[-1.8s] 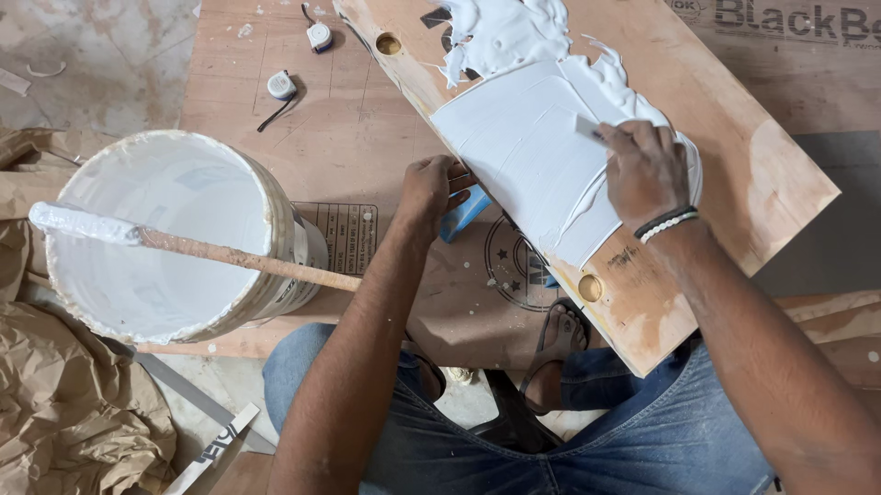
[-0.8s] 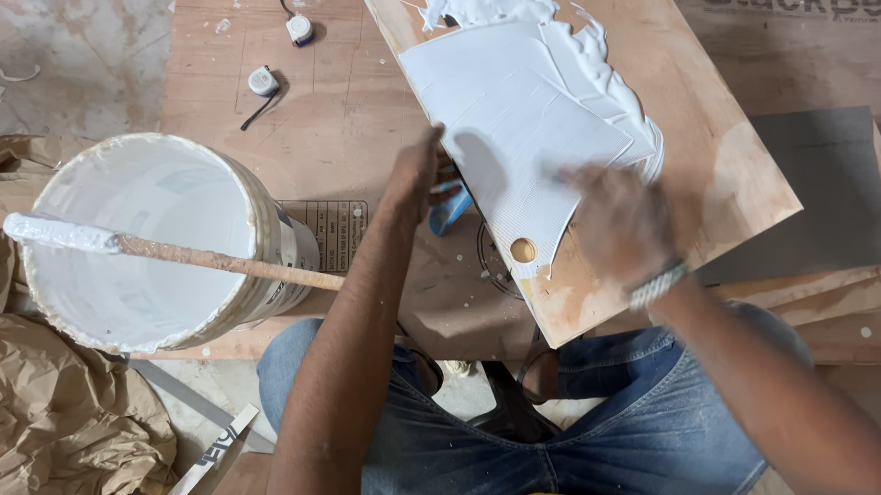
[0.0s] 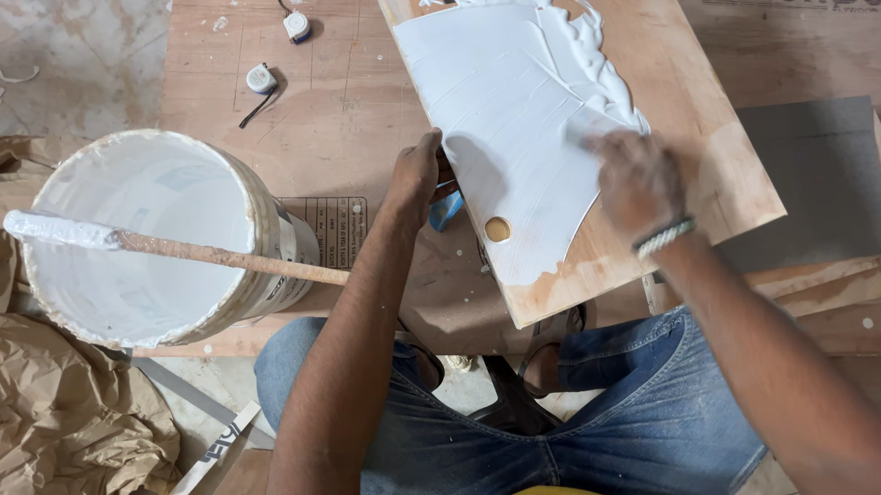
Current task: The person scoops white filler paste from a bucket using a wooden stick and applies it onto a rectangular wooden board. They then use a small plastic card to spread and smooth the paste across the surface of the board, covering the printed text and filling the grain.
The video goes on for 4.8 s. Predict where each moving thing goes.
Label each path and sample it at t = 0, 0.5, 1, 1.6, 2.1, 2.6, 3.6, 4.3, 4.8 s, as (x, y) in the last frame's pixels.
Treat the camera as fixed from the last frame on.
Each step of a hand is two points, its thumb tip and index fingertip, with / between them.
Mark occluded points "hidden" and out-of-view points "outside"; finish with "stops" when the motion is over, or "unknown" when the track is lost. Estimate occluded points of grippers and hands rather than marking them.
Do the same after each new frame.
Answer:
rectangular wooden board: (564, 89) (562, 92) (562, 86) (557, 88) (570, 81) (564, 77) (547, 70) (550, 67) (535, 68)
small white plastic card: (584, 138) (563, 97) (503, 335) (523, 340) (487, 330) (519, 229) (570, 107) (563, 84) (552, 314)
left hand: (435, 129)/(456, 152) (433, 141)/(454, 151) (429, 135)/(447, 149) (430, 133)/(444, 149) (422, 137)/(425, 139) (426, 144)/(442, 158) (394, 143)/(405, 136) (384, 154)/(399, 150) (365, 143)/(380, 134)
right hand: (606, 172)/(583, 148) (595, 131)/(573, 110) (540, 317)/(515, 294) (551, 339)/(534, 302) (521, 326)/(497, 293) (548, 243)/(518, 226) (597, 136)/(578, 111) (589, 109)/(574, 86) (590, 294)/(559, 277)

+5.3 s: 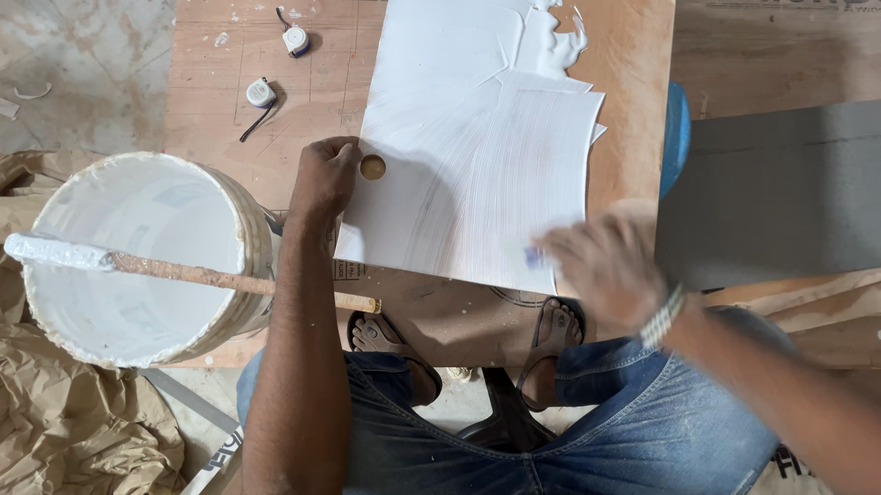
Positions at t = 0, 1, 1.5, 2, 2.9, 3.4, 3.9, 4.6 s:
rectangular wooden board: (520, 76) (513, 89) (571, 112) (561, 125) (557, 111) (561, 105) (561, 103) (553, 100)
small white plastic card: (537, 257) (635, 235) (627, 296) (596, 117) (542, 212) (553, 103) (513, 179) (565, 115)
left hand: (352, 150)/(359, 148) (365, 127)/(360, 147) (403, 116)/(381, 122) (356, 150)/(307, 169) (369, 147)/(357, 179) (369, 147)/(358, 165) (359, 142)/(340, 160) (365, 139)/(333, 151)
right hand: (565, 255)/(539, 237) (659, 235)/(639, 229) (645, 307)/(634, 295) (620, 131)/(610, 106) (564, 225)/(536, 207) (571, 134)/(554, 112) (549, 194)/(522, 183) (585, 148)/(568, 123)

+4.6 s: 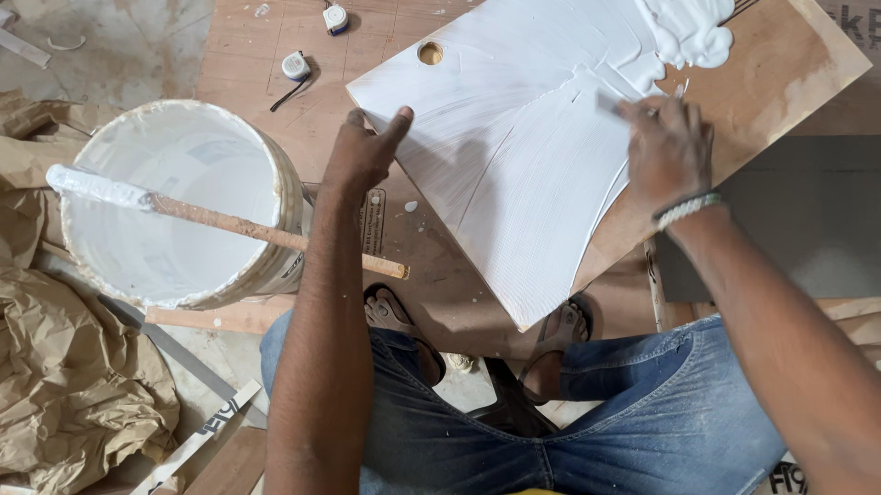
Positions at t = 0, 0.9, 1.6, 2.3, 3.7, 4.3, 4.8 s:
small white plastic card: (614, 106) (526, 262) (590, 250) (597, 87) (468, 183) (462, 278) (520, 229)
left hand: (408, 110)/(370, 121) (405, 99)/(380, 116) (408, 105)/(375, 122) (387, 79)/(373, 94) (329, 55)/(332, 69) (326, 57)/(330, 71) (414, 104)/(413, 158)
right hand: (630, 142)/(616, 114) (552, 272)/(528, 249) (613, 266)/(585, 243) (604, 121)/(598, 92) (499, 204)/(505, 185) (505, 265)/(496, 241) (555, 260)/(525, 227)

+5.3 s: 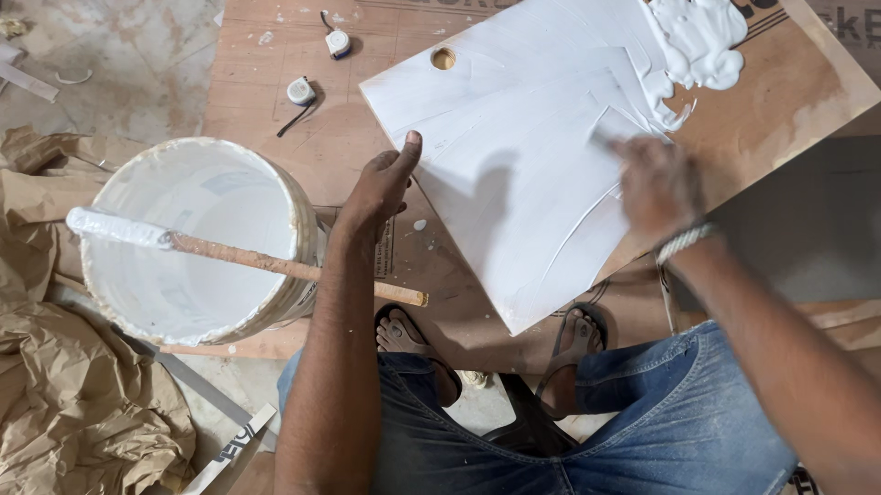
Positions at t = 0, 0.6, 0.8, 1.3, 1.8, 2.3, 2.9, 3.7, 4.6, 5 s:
rectangular wooden board: (608, 113) (626, 107) (615, 108) (595, 137) (638, 125) (638, 133) (624, 127) (634, 129) (630, 121) (628, 134)
small white plastic card: (606, 142) (597, 232) (684, 239) (769, 171) (744, 284) (542, 205) (534, 288) (631, 98) (501, 248) (578, 137)
left hand: (412, 137)/(404, 163) (436, 142)/(401, 160) (431, 144)/(402, 162) (415, 121)/(389, 127) (404, 123)/(386, 149) (393, 124)/(369, 140) (396, 127)/(366, 137) (415, 158)/(391, 190) (390, 144)/(375, 182) (374, 120)/(378, 159)
right hand: (620, 171)/(592, 146) (619, 259)/(607, 225) (709, 252)/(700, 244) (782, 177)/(763, 158) (761, 291)/(734, 273) (560, 232)/(555, 201) (578, 278)/(551, 243) (635, 135)/(612, 105) (541, 241)/(515, 224) (591, 166)/(565, 148)

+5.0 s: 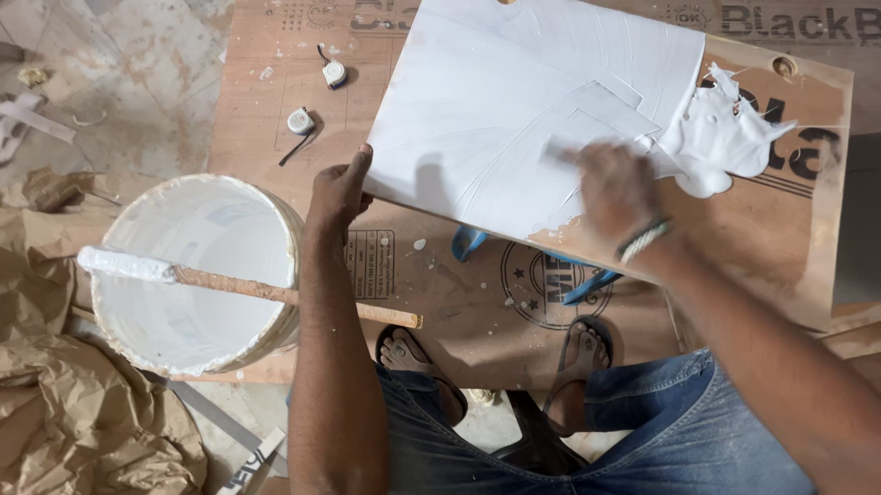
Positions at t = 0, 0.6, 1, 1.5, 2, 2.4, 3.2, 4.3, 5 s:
rectangular wooden board: (613, 148) (602, 144) (606, 143) (589, 139) (582, 139) (582, 135) (575, 119) (577, 121) (567, 119)
small white plastic card: (564, 153) (571, 147) (597, 131) (556, 228) (518, 296) (561, 215) (562, 291) (585, 368) (594, 292)
left hand: (365, 145)/(371, 181) (409, 199)/(451, 212) (421, 200)/(468, 210) (413, 191)/(471, 204) (390, 176)/(441, 185) (430, 182)/(481, 199) (434, 178)/(477, 197) (448, 174)/(489, 203) (442, 173)/(473, 193)
right hand: (579, 180)/(552, 164) (596, 176)/(571, 157) (621, 161)/(602, 138) (589, 235)/(569, 218) (552, 282)/(532, 261) (588, 234)/(567, 206) (601, 280)/(574, 265) (611, 363)/(600, 330) (624, 310)/(600, 289)

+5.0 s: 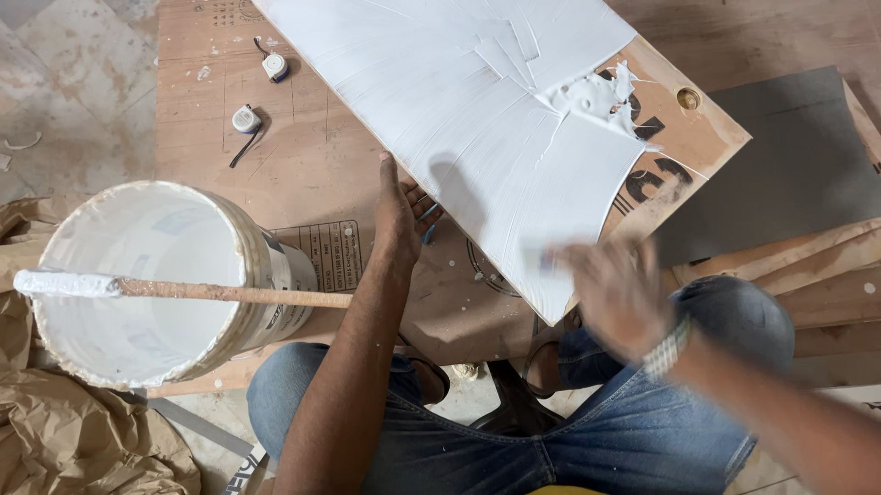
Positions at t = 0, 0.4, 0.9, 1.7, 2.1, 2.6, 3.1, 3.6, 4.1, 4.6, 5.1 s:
rectangular wooden board: (504, 91) (500, 85) (500, 94) (498, 95) (494, 95) (497, 114) (499, 125) (501, 129) (512, 140) (511, 134) (506, 129)
small white plastic card: (548, 258) (538, 252) (580, 149) (524, 310) (707, 118) (674, 232) (511, 100) (516, 76) (439, 217) (463, 205) (468, 275)
left hand: (385, 159)/(424, 175) (400, 162)/(440, 181) (390, 176)/(412, 177) (386, 167)/(403, 169) (365, 148)/(375, 148) (363, 117)/(355, 138) (341, 154)/(340, 212) (345, 162)/(336, 217) (339, 164)/(335, 227) (346, 179)/(331, 229) (320, 169)/(321, 222)
right hand: (577, 272)/(553, 256) (568, 265)/(548, 241) (599, 182)/(586, 155) (565, 299)/(540, 276) (727, 121)/(715, 119) (690, 234)/(671, 233) (516, 126)/(508, 109) (525, 108)/(512, 80) (471, 237)/(449, 209) (493, 232)/(478, 204) (502, 284)/(475, 262)

